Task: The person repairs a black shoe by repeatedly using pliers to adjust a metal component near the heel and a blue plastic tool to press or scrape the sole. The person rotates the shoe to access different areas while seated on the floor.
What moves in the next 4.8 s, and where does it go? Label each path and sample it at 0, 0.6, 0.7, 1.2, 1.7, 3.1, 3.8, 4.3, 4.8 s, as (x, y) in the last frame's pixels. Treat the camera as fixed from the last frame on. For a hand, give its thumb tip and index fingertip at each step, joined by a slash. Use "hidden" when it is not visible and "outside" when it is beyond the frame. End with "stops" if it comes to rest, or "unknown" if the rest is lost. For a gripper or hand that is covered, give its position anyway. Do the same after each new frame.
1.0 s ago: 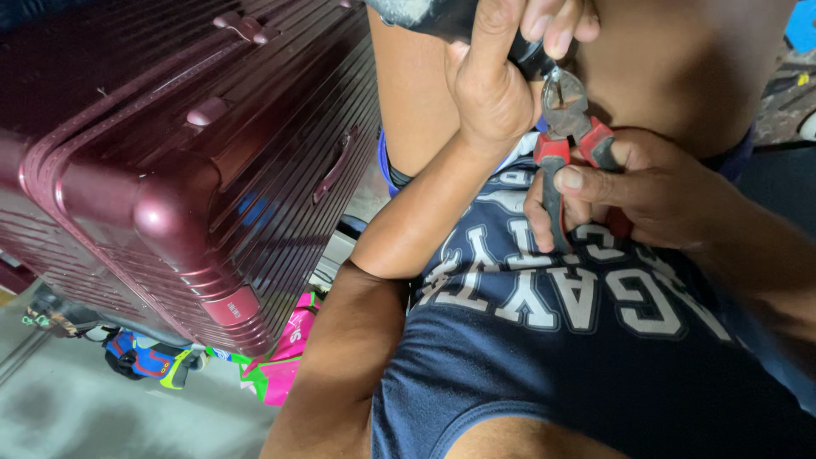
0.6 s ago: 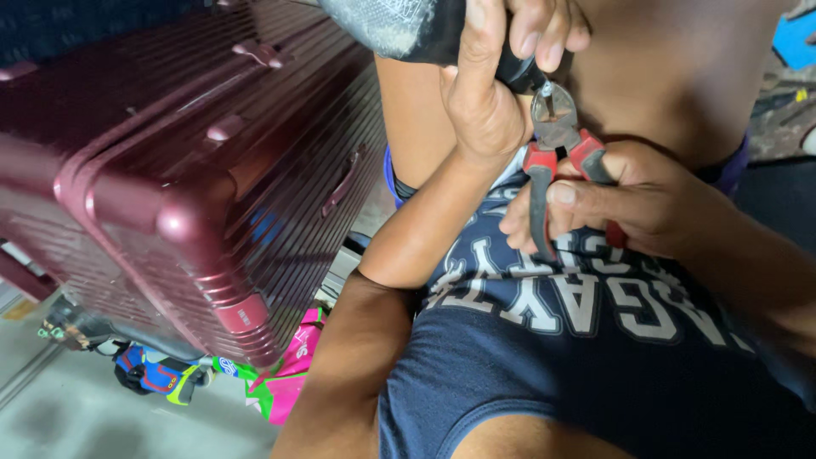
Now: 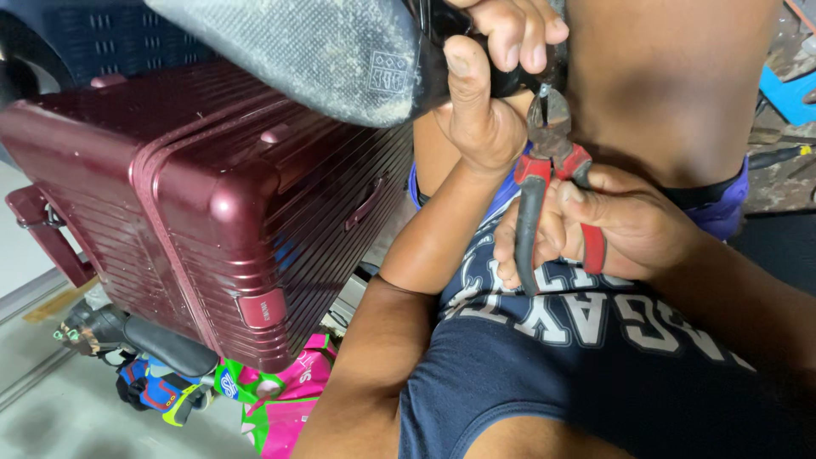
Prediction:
red and gray cutting pliers: (552, 158) (539, 152) (538, 149) (538, 148) (548, 159) (552, 171) (550, 169) (550, 165) (562, 156)
black pointed high-heel shoe: (395, 57) (390, 63) (391, 64) (396, 67) (459, 41) (512, 88) (511, 85) (510, 68) (522, 61)
left hand: (451, 59)/(509, 57) (431, 61)/(492, 46) (433, 60)/(488, 41) (437, 66)/(491, 45) (481, 4)/(513, 64) (523, 35)/(533, 75) (513, 35)/(531, 63) (515, 36)/(526, 73) (534, 24)/(538, 60)
right hand: (566, 184)/(513, 228) (562, 174)/(507, 228) (560, 172)/(505, 225) (560, 171)/(531, 226) (563, 188)/(523, 213) (575, 215)/(567, 253) (570, 204)/(561, 245) (572, 195)/(524, 201) (574, 181)/(551, 223)

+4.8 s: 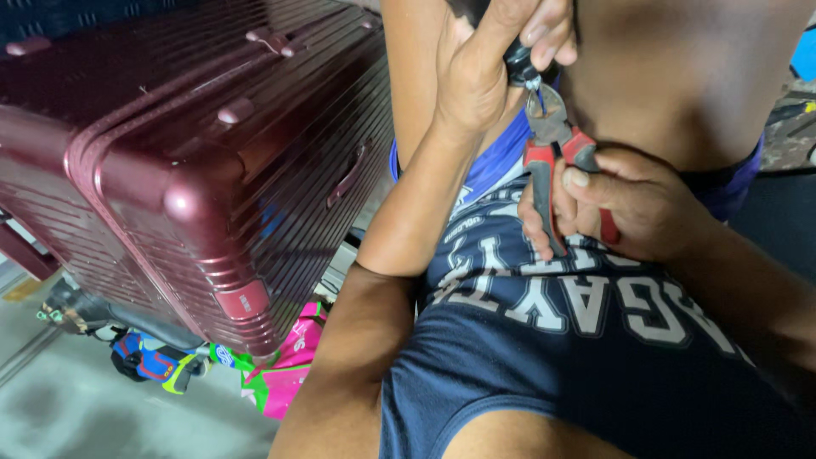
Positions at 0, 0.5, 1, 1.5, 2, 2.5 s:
red and gray cutting pliers: (556, 145) (551, 147) (550, 143) (543, 159) stops
black pointed high-heel shoe: (510, 36) (450, 14) (442, 19) (454, 36) (510, 77) (511, 78)
left hand: outside/(529, 33) outside/(521, 48) (460, 2)/(514, 22) (479, 18)/(514, 61) (524, 19)/(528, 65) (522, 23)/(527, 65)
right hand: (569, 174)/(543, 218) (543, 170)/(527, 216) (542, 166)/(524, 222) (548, 195)/(535, 232) (551, 200)/(525, 230) (561, 192)/(555, 238)

